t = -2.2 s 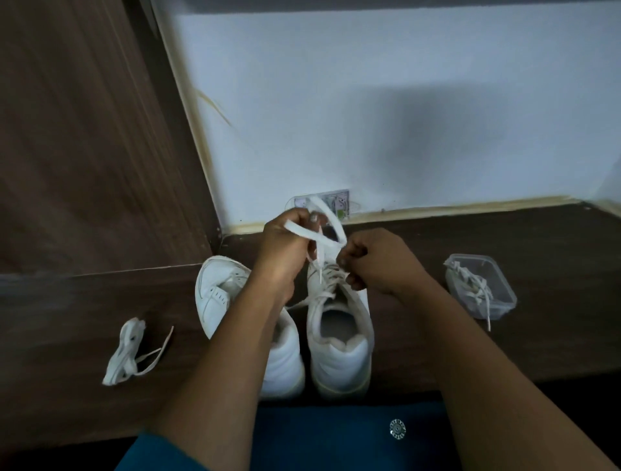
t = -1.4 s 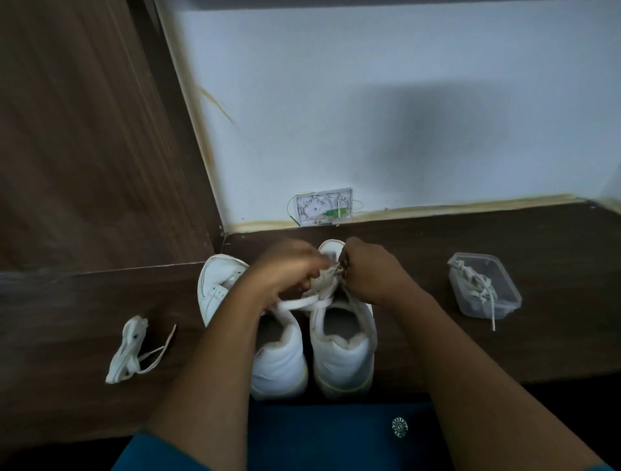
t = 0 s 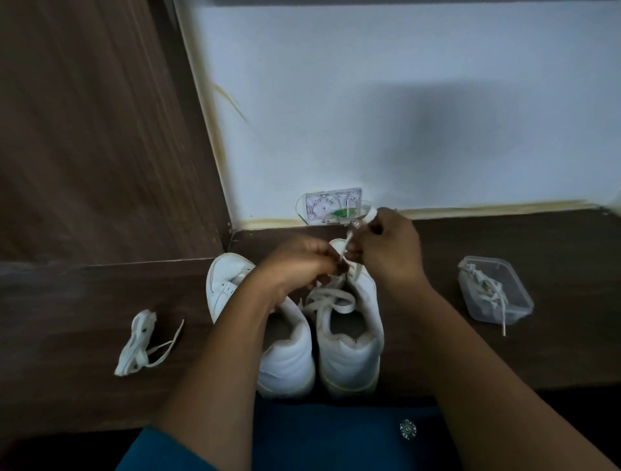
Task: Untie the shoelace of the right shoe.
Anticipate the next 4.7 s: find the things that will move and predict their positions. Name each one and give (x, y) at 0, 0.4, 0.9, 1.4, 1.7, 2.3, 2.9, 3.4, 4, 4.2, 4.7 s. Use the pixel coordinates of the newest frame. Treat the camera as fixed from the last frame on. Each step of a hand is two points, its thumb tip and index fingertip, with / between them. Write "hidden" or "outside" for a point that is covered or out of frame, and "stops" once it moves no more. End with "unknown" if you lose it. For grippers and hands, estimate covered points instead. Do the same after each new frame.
white shoelace: (342, 272) (337, 268) (335, 271) (339, 280) (340, 285) (338, 277) (338, 264) (345, 269) (326, 274) (337, 274) (322, 271)
left hand: (333, 268)/(342, 266) (328, 244)/(338, 240) (321, 246)/(331, 238) (334, 278)/(342, 266) (335, 274)/(359, 269) (351, 260)/(335, 263) (344, 230)/(345, 196) (352, 278)/(354, 263) (312, 208)/(313, 219) (346, 272)/(342, 281) (314, 222)/(316, 223)
right hand: (355, 226)/(352, 234) (347, 232)/(345, 240) (344, 230)/(342, 236) (344, 284)/(346, 265) (364, 274)/(355, 262) (367, 271)/(357, 274) (363, 283)/(351, 279) (346, 237)/(350, 248) (354, 276)/(351, 268) (364, 271)/(358, 266) (359, 270)/(337, 271)

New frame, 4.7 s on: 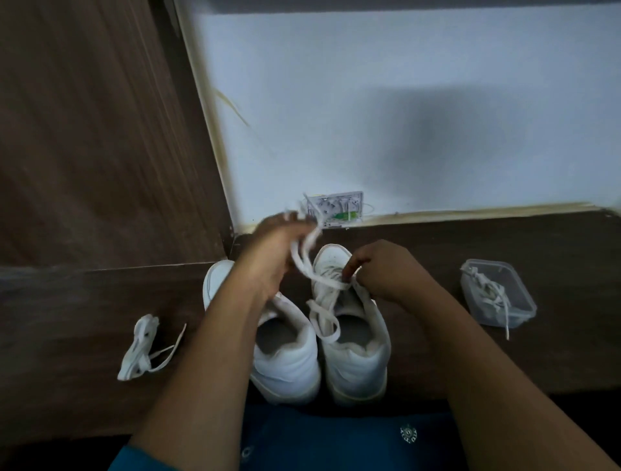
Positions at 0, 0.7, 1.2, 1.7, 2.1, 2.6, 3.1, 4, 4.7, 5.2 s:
white shoelace: (324, 276) (329, 293) (320, 299) (345, 254) (348, 252) (344, 257) (342, 249) (335, 272) (339, 273) (330, 280)
left hand: (315, 227)/(318, 227) (335, 293)/(348, 279) (350, 252)/(356, 255) (346, 250)/(343, 257) (343, 274)/(346, 272) (353, 251)/(355, 254) (341, 240)/(349, 239) (329, 248)/(333, 254) (331, 251)/(328, 267) (325, 258)/(325, 267)
right hand: (360, 274)/(339, 276) (356, 265)/(354, 266) (339, 274)/(341, 277) (348, 255)/(344, 259) (358, 231)/(354, 239) (356, 240)/(350, 238) (334, 270)/(341, 278) (357, 275)/(340, 269) (356, 269)/(352, 271) (337, 259)/(330, 271)

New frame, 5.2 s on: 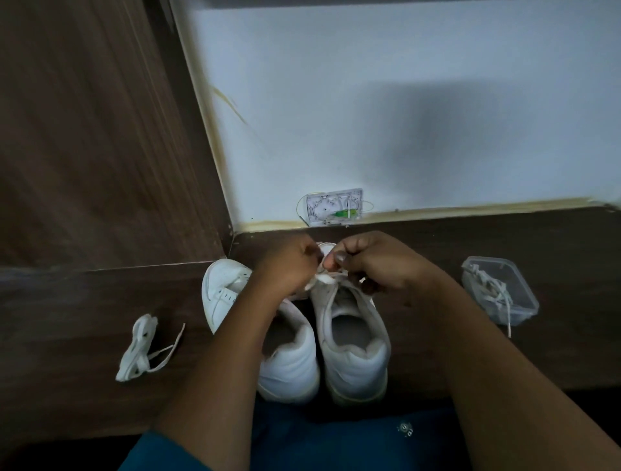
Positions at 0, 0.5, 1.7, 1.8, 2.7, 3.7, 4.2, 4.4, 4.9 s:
white shoelace: (328, 278) (323, 295) (340, 286) (342, 287) (334, 264) (338, 252) (338, 243) (335, 248) (325, 276)
left hand: (323, 256)/(323, 265) (341, 271)/(338, 282) (344, 268)/(348, 270) (350, 270)/(346, 280) (335, 246)/(339, 246) (340, 238)/(348, 239) (343, 242)/(350, 242) (333, 235)/(342, 232) (313, 265)/(277, 255)
right hand: (335, 257)/(328, 270) (350, 278)/(347, 281) (349, 321)/(346, 290) (359, 304)/(352, 293) (349, 270)/(346, 271) (357, 247)/(350, 251) (342, 255)/(343, 261) (351, 244)/(348, 246) (335, 269)/(338, 252)

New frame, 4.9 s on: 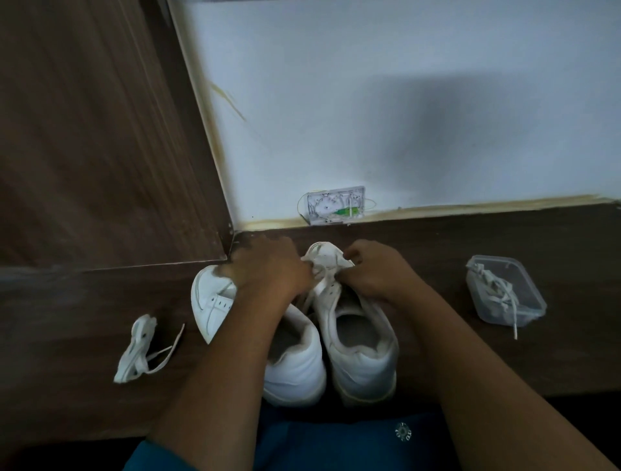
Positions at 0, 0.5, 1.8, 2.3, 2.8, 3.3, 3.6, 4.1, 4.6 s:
white shoelace: (326, 276) (330, 279) (333, 310) (352, 280) (336, 288) (340, 284) (331, 282) (334, 248) (324, 230)
white sneaker without laces: (272, 335) (282, 327) stops
left hand: (314, 265)/(278, 255) (321, 282)/(329, 272) (323, 276)/(327, 278) (331, 269)/(328, 281) (332, 256)/(334, 251) (327, 277)/(337, 277) (344, 225)/(346, 233) (327, 205)/(336, 210) (327, 196)/(335, 205)
right hand: (336, 269)/(339, 252) (353, 268)/(343, 271) (337, 282)/(331, 275) (385, 216)/(377, 235) (341, 272)/(337, 273) (338, 242)/(339, 254) (327, 268)/(332, 271) (329, 266)/(338, 275) (326, 268)/(325, 275)

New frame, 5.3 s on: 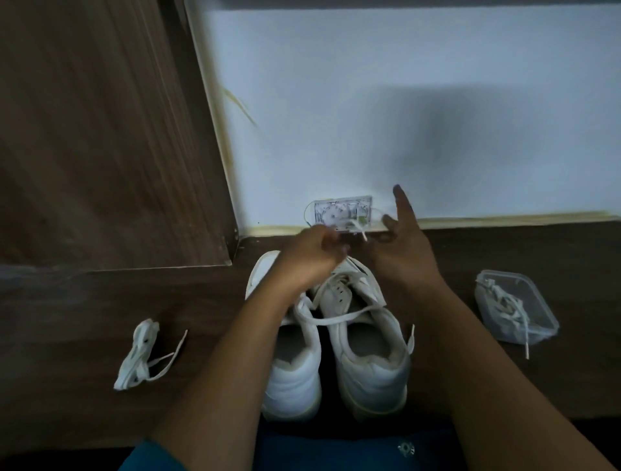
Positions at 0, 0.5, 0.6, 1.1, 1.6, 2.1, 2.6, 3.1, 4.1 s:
white sneaker with laces: (367, 339) (366, 341) (365, 341) (363, 338) (363, 339) (364, 340) (365, 340) (365, 340) (355, 344)
white shoelace: (343, 272) (352, 280) (352, 279) (317, 238) (336, 274) (356, 281) (349, 289) (341, 276) (330, 266)
left hand: (348, 246)/(346, 239) (344, 280)/(346, 282) (346, 284)/(349, 280) (313, 197)/(295, 172) (337, 261)/(330, 263) (333, 273)/(328, 275) (356, 292)/(348, 283) (332, 276)/(338, 255) (352, 220)/(365, 234)
right hand: (348, 237)/(388, 188) (352, 270)/(351, 258) (358, 273)/(352, 261) (360, 272)/(348, 269) (349, 277)/(345, 281) (398, 250)/(404, 257) (355, 291)/(351, 283) (363, 277)/(349, 267) (351, 283)/(345, 271)

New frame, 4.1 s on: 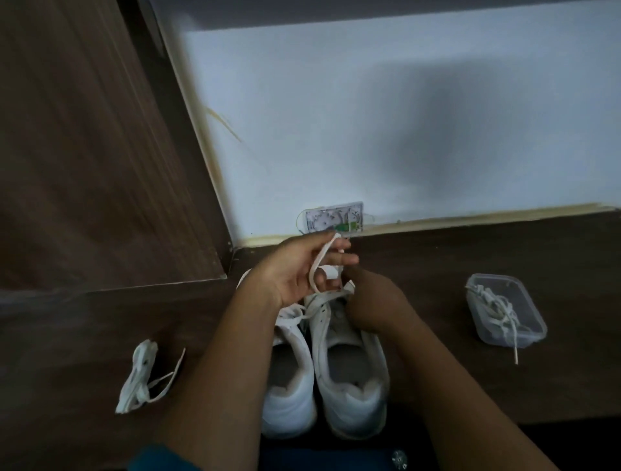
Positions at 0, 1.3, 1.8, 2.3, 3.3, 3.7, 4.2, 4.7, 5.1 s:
white shoelace: (319, 284) (307, 286) (300, 285) (297, 283) (312, 280) (322, 281) (297, 286) (305, 321) (316, 330)
left hand: (338, 237)/(352, 250) (315, 255)/(315, 256) (301, 245)/(309, 255) (290, 236)/(300, 241) (311, 244)/(312, 236) (330, 290)/(335, 275) (294, 216)/(296, 237) (311, 290)/(319, 290) (320, 292)/(315, 294)
right hand: (343, 297)/(337, 284) (344, 292)/(337, 282) (341, 275)/(347, 281) (326, 276)/(330, 283) (339, 287)/(328, 281) (334, 259)/(328, 259) (334, 298)/(325, 280) (337, 294)/(320, 296) (357, 298)/(346, 316)

